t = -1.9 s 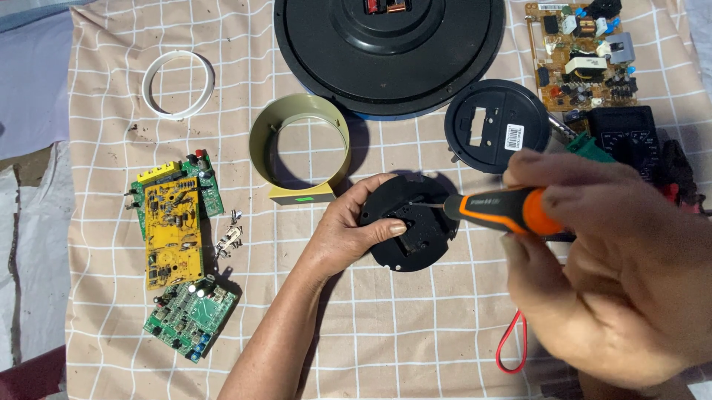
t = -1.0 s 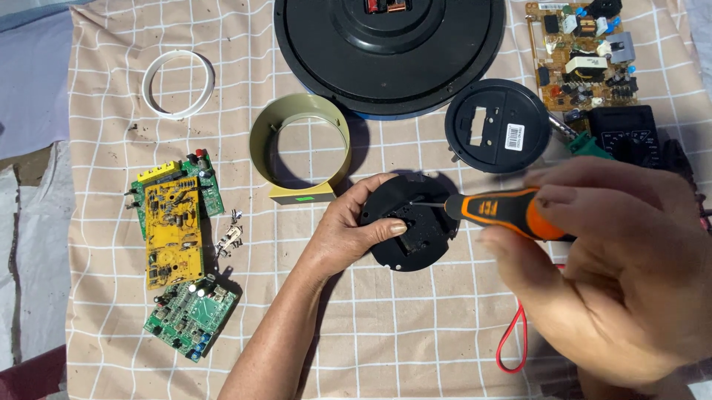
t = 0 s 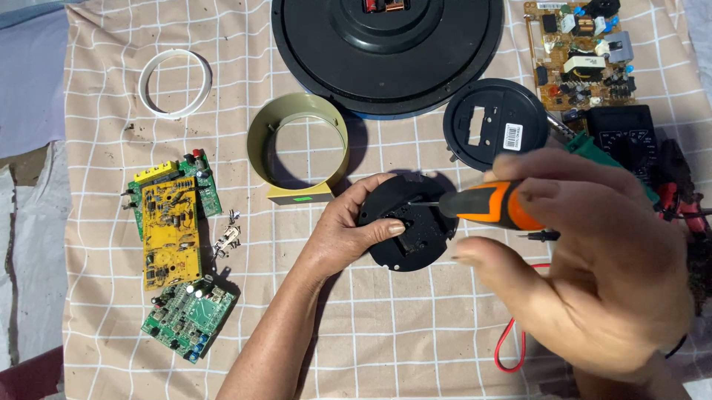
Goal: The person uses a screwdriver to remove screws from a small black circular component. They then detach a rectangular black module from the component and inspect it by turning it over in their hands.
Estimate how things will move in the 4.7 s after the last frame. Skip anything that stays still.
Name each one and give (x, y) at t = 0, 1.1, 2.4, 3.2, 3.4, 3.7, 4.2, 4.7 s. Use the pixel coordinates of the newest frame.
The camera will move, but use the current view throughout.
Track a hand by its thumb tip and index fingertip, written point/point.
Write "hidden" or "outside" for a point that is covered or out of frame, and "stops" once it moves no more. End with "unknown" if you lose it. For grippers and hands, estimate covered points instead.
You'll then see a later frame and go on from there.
orange and black screwdriver: (489, 204) (507, 215) (503, 203) (518, 221) (509, 221) (530, 207) (518, 196) (517, 197)
left hand: (401, 228)/(400, 179) (401, 228)/(400, 179) (401, 226)/(400, 180) (395, 216)/(400, 177) stops
right hand: (480, 232)/(536, 199) (492, 230)/(543, 165) (484, 220)/(528, 172) (499, 227)/(523, 192) (481, 230)/(518, 205) (512, 215)/(567, 168) (514, 214)/(542, 173) (510, 225)/(557, 154)

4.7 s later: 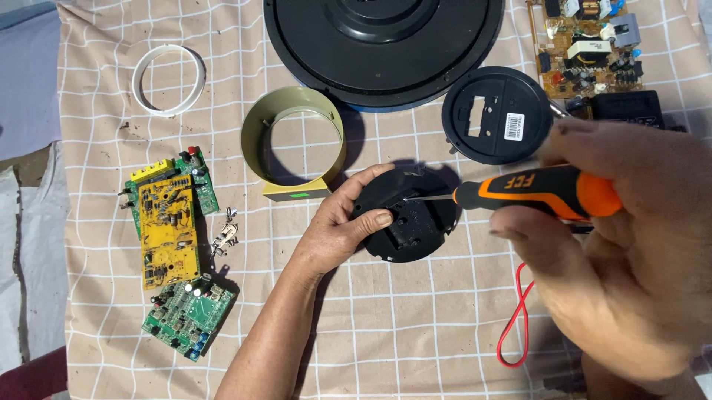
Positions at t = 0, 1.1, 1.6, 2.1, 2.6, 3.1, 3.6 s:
orange and black screwdriver: (517, 191) (520, 184) (516, 203) (526, 199) (491, 209) (506, 196) (591, 218)
small black notched disc: (405, 213) (404, 213) (406, 216) (397, 202) (396, 202) (396, 201) (395, 196)
rectangular black module: (408, 222) (407, 222) (411, 224) (403, 210) (402, 209) (403, 208) (396, 196)
left hand: (389, 215)/(394, 168) (390, 214)/(395, 168) (392, 217)/(395, 171) (380, 207)/(376, 160) (381, 206)/(377, 159) (380, 206)/(376, 159) (370, 197)/(365, 152)
right hand: (511, 221)/(561, 144) (523, 210)/(575, 113) (520, 220)/(537, 168) (517, 216)/(607, 141) (471, 230)/(489, 173) (492, 220)/(537, 169) (617, 221)/(594, 195)

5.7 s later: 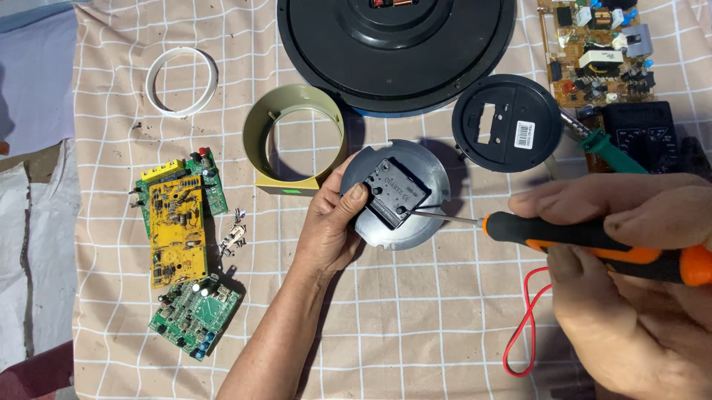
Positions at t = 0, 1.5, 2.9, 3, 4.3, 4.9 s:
orange and black screwdriver: (562, 239) (519, 210) (496, 236) (494, 233) (497, 225) (499, 223)
right hand: (615, 246)/(563, 227) (538, 258)/(594, 207) (514, 282)/(549, 242) (529, 274)/(559, 242) (493, 275)/(546, 221) (534, 260)/(568, 233)

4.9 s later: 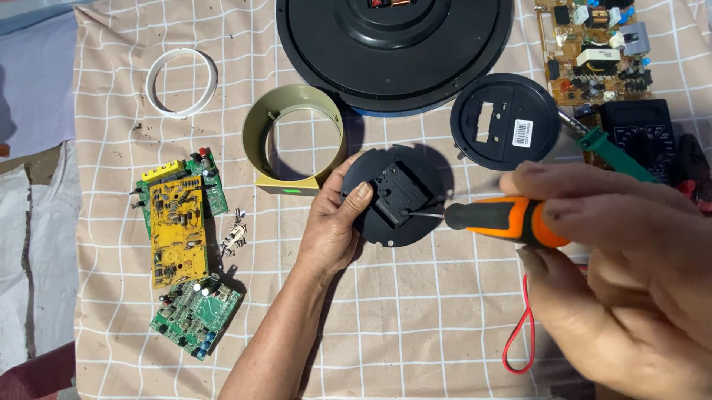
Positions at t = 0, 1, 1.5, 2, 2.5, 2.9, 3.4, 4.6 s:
orange and black screwdriver: (495, 218) (502, 202) (496, 196) (516, 207) (514, 214) (533, 209) (507, 221) (509, 205)
left hand: (367, 188)/(369, 155) (366, 186)/(368, 153) (374, 196)/(365, 160) (388, 203)/(371, 159) (383, 201)/(370, 164) (370, 192)/(368, 157) stops
right hand: (529, 254)/(562, 227) (530, 249)/(564, 196) (509, 231)/(537, 183) (519, 232)/(525, 159) (526, 234)/(532, 199) (535, 226)/(560, 171) (494, 247)/(518, 199) (522, 233)/(530, 164)

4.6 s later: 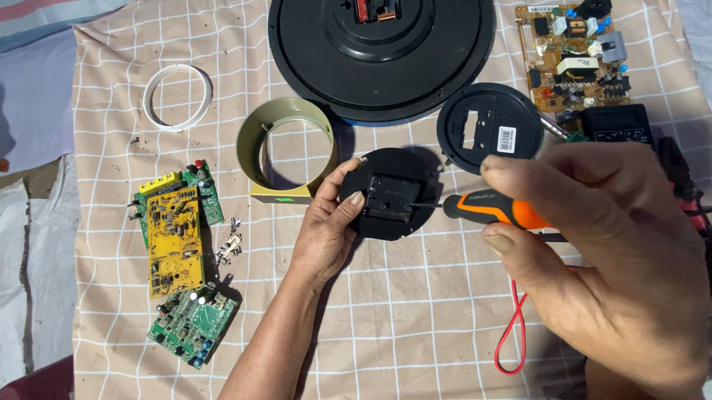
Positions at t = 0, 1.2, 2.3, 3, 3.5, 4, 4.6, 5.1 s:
orange and black screwdriver: (484, 207) (483, 212) (504, 228) (499, 194) (482, 192) (487, 190) (488, 186) (493, 199)
right hand: (499, 232)/(500, 168) (517, 250)/(524, 220) (508, 226)/(517, 196) (496, 199)/(513, 157) (493, 209)/(498, 150) (502, 190)/(513, 149) (500, 193)/(531, 148) (497, 223)/(531, 191)

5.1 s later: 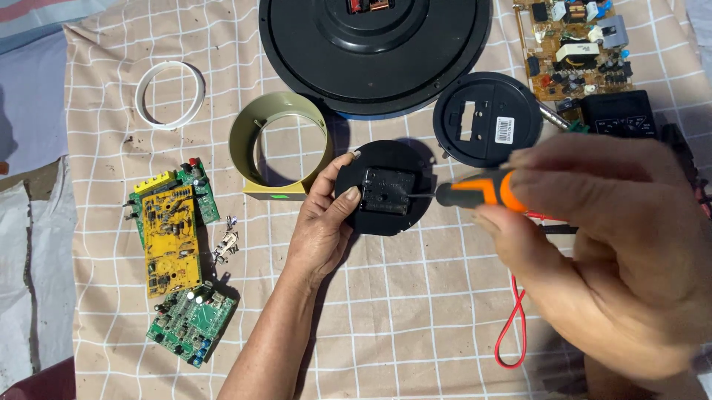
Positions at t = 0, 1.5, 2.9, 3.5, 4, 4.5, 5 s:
orange and black screwdriver: (478, 191) (554, 145) stops
small black notched disc: (384, 188) (386, 185) (380, 188) (381, 209) (353, 222) (293, 255) (288, 247)
rectangular black module: (387, 191) (394, 192) (395, 196) (435, 183) (453, 175) (453, 174) (463, 167)
left hand: (355, 192)/(351, 156) (363, 191)/(349, 151) (356, 187)/(350, 154) (343, 184)/(346, 163) (318, 187)/(327, 160) (271, 216)/(273, 204) (383, 143)/(378, 110)
right hand: (488, 215)/(521, 182) (380, 222)/(401, 157) (386, 215)/(392, 162) (451, 161)/(425, 172) (484, 151)/(458, 152) (481, 149)/(444, 167) (491, 141)/(451, 163)

